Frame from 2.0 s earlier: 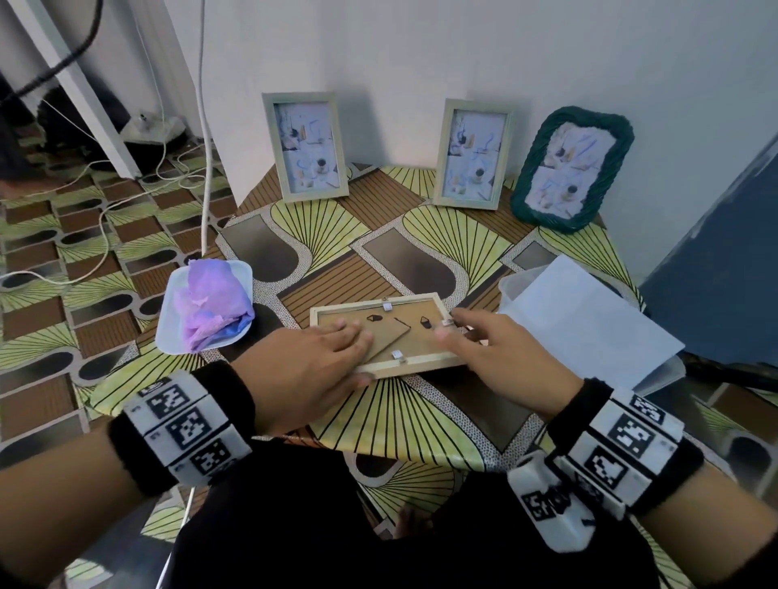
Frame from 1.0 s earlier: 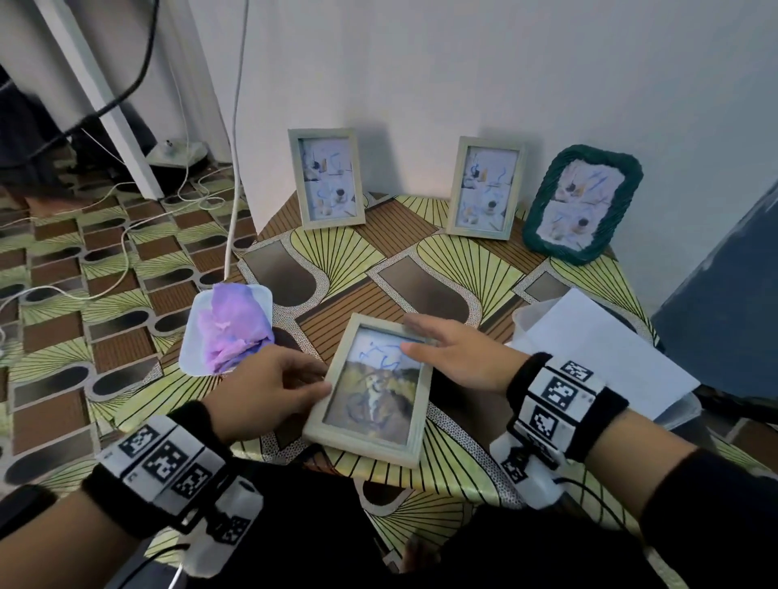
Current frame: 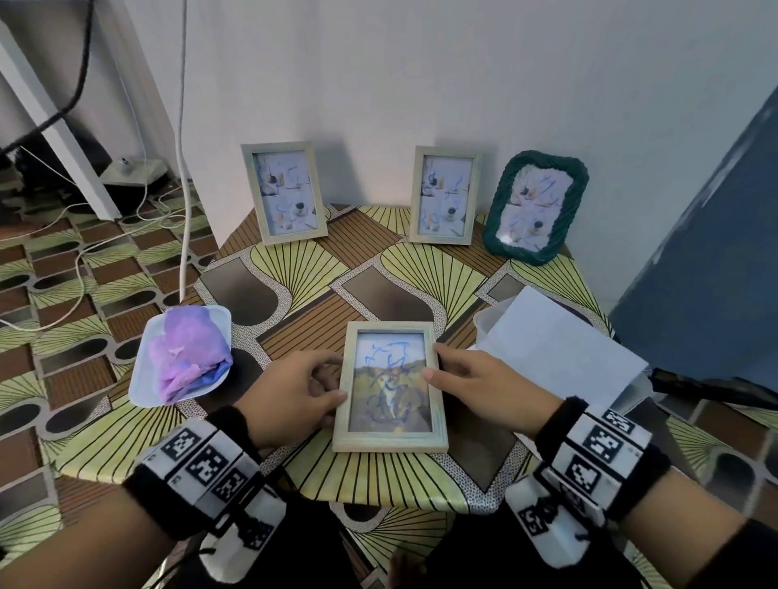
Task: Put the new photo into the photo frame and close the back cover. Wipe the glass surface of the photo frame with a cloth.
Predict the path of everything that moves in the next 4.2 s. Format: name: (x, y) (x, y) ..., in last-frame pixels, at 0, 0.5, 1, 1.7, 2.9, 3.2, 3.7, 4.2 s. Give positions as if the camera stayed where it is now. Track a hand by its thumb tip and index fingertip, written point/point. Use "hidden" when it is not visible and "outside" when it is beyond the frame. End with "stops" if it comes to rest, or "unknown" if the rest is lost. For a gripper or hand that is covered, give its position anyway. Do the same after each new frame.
purple cloth: (190, 351) (190, 351) (195, 345) (197, 327) (365, 376) (356, 386) (363, 371) (364, 374)
left hand: (343, 395)/(353, 364) (335, 380)/(341, 345) (220, 385)/(206, 339) (179, 342)/(198, 350) (322, 356)/(336, 320) (340, 413)/(338, 336) (355, 434)/(348, 330) (358, 435)/(356, 327)
right hand: (423, 367)/(412, 361) (409, 363)/(409, 363) (382, 388)/(404, 367) (391, 387)/(403, 375) (374, 360)/(375, 347) (346, 394)/(359, 344) (379, 395)/(371, 389) (381, 399)/(350, 358)

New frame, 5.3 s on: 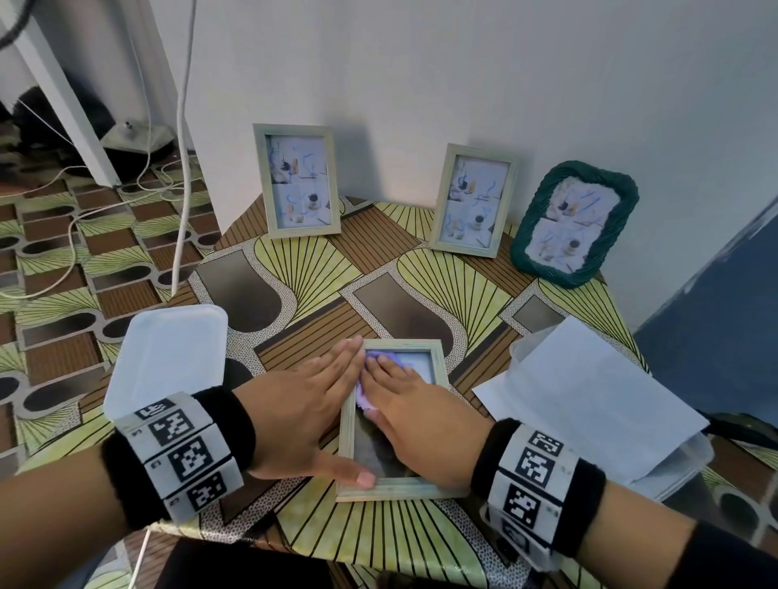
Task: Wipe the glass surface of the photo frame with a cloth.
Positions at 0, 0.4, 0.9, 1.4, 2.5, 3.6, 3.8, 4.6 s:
purple cloth: (374, 376) (374, 425) (408, 437) (402, 383) (406, 378) (422, 451) (419, 425) (388, 404)
left hand: (372, 482)/(367, 350) (372, 484)/(368, 348) (374, 485)/(368, 349) (374, 487)/(368, 350) (365, 410)/(378, 347) stops
right hand: (368, 408)/(355, 356) (398, 451)/(348, 416) (437, 469)/(398, 447) (410, 400)/(389, 359) (417, 398)/(404, 367) (462, 484)/(429, 482) (444, 444)/(412, 428) (392, 435)/(358, 395)

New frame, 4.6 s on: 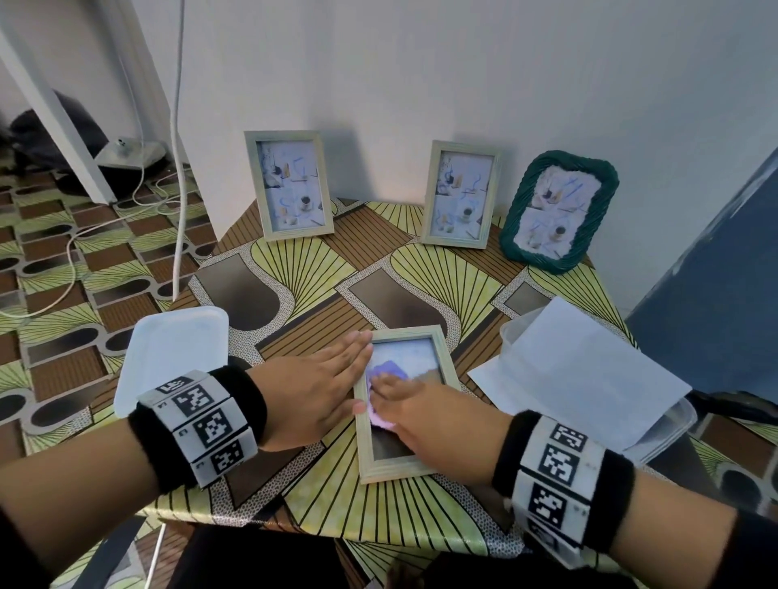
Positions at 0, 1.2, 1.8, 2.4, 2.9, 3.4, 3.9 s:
light wooden frame with cat photo: (411, 401) (415, 400) (409, 398) (403, 397) (385, 389) stops
purple cloth: (385, 389) (396, 365) (393, 430) (438, 442) (421, 435) (213, 317) (212, 366)
left hand: (364, 400)/(373, 343) (365, 401)/(371, 340) (363, 399)/(371, 340) (399, 419)/(416, 354) (430, 446)/(416, 436) (201, 325)/(236, 296) (236, 367)/(252, 323)
right hand: (391, 418)/(357, 382) (415, 380)/(416, 371) (404, 431)/(404, 452) (459, 366)/(431, 387) (452, 383)/(426, 393) (412, 393)/(405, 357) (432, 371)/(426, 361)

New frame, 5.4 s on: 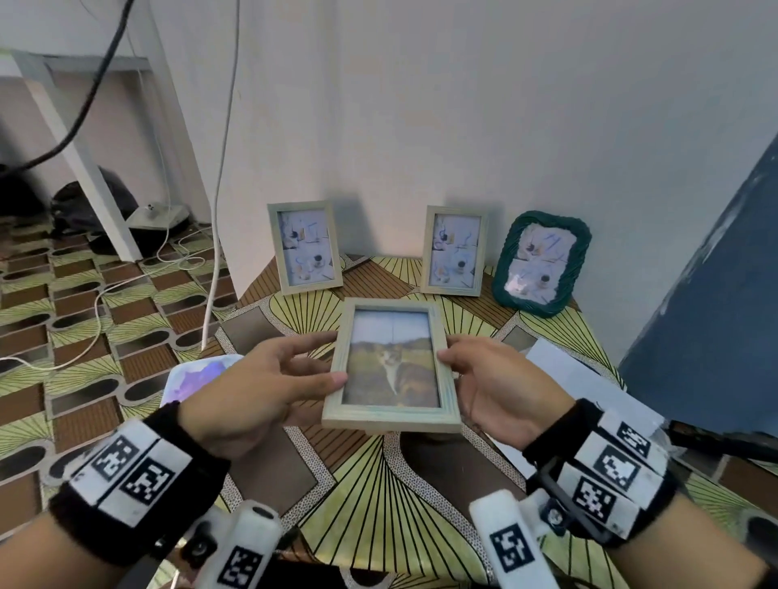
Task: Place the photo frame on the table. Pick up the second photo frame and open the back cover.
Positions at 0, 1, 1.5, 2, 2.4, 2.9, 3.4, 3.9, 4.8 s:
light wooden frame with cat photo: (391, 362) (380, 222) (378, 241) stops
light wooden frame with still-life print: (305, 247) (305, 247) (305, 247) (305, 247) (305, 247) (304, 246) (301, 248) (351, 270) (428, 401)
left hand: (341, 384)/(346, 333) (362, 213)/(345, 191) (356, 239)/(345, 215) (356, 229)/(346, 210) (294, 203)/(280, 174) (281, 238)/(261, 224) (277, 246)/(266, 229) (307, 277)/(302, 236) (387, 412)/(390, 365)
right hand: (437, 354)/(416, 346) (411, 211)/(411, 179) (403, 234)/(406, 209) (396, 227)/(413, 218) (368, 198)/(387, 182) (317, 226)/(335, 212) (325, 233)/(334, 226) (397, 247)/(390, 236) (470, 376)/(449, 371)

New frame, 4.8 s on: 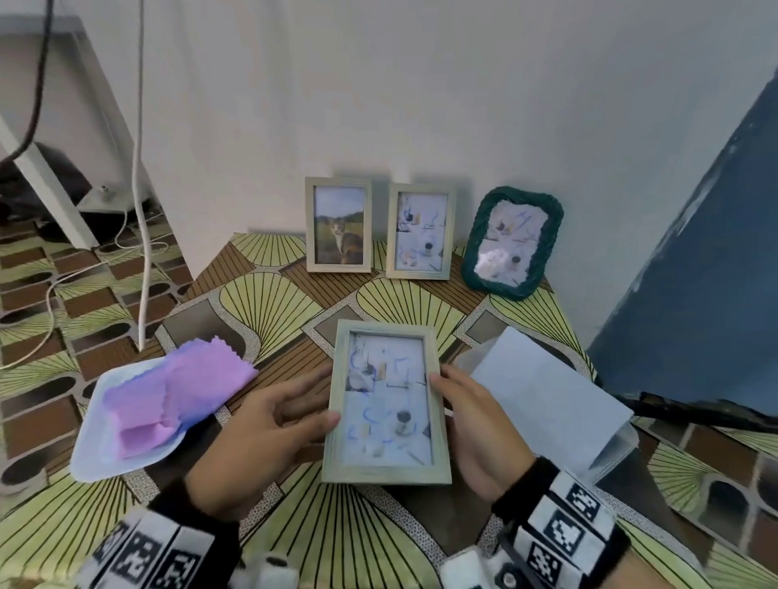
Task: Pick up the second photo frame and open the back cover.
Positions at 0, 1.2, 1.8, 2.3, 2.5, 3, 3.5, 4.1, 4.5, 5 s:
light wooden frame with still-life print: (387, 401) (372, 414) (322, 448) (323, 449) (323, 447) (325, 446) (326, 446) (326, 444) (325, 446) (321, 448)
left hand: (336, 420)/(341, 366) (339, 382)/(364, 393) (269, 449)/(289, 424) (263, 494)/(282, 451) (267, 483)/(287, 444) (291, 439)/(283, 415) (293, 441)/(281, 418) (278, 406)/(296, 381) (292, 420)/(293, 388) outside/(262, 548)
right hand: (430, 373)/(408, 368) (394, 369)/(383, 362) (356, 484)/(349, 457) (372, 439)/(353, 431) (363, 439)/(352, 432) (346, 421)/(363, 407) (346, 415)/(367, 411) (361, 403)/(371, 403) (361, 403)/(360, 392) (344, 417)/(335, 385)

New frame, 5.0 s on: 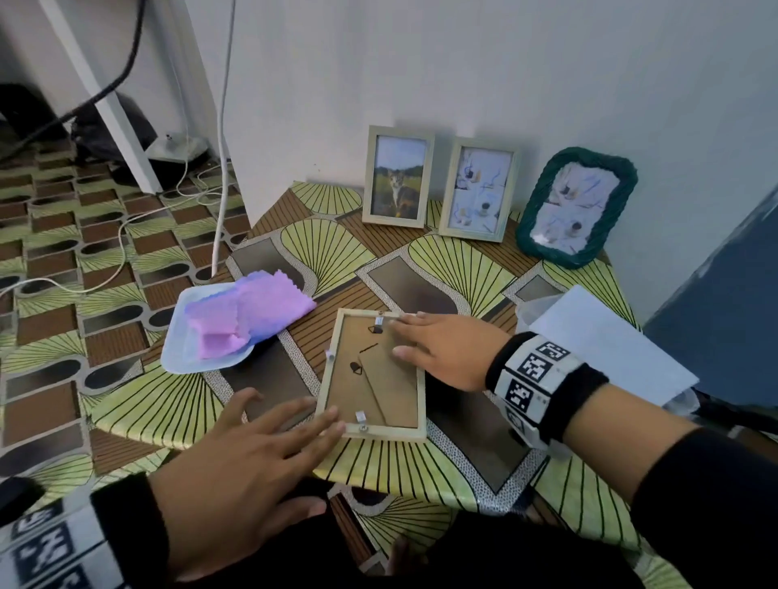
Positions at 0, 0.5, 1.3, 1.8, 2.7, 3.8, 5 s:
light wooden frame with still-life print: (373, 373) (378, 384) (385, 386) (387, 388) (387, 386) (397, 386) (402, 391)
left hand: (316, 505)/(320, 445) (324, 404)/(321, 351) (341, 363)/(317, 361) (331, 352)/(317, 355) (361, 347)/(353, 342) (397, 393)/(419, 340) (402, 382)/(416, 362)
right hand: (396, 349)/(387, 323) (429, 403)/(452, 425) (430, 383)/(469, 379) (440, 373)/(459, 379) (426, 436)/(447, 395) (437, 406)/(432, 351) (449, 415)/(430, 348)

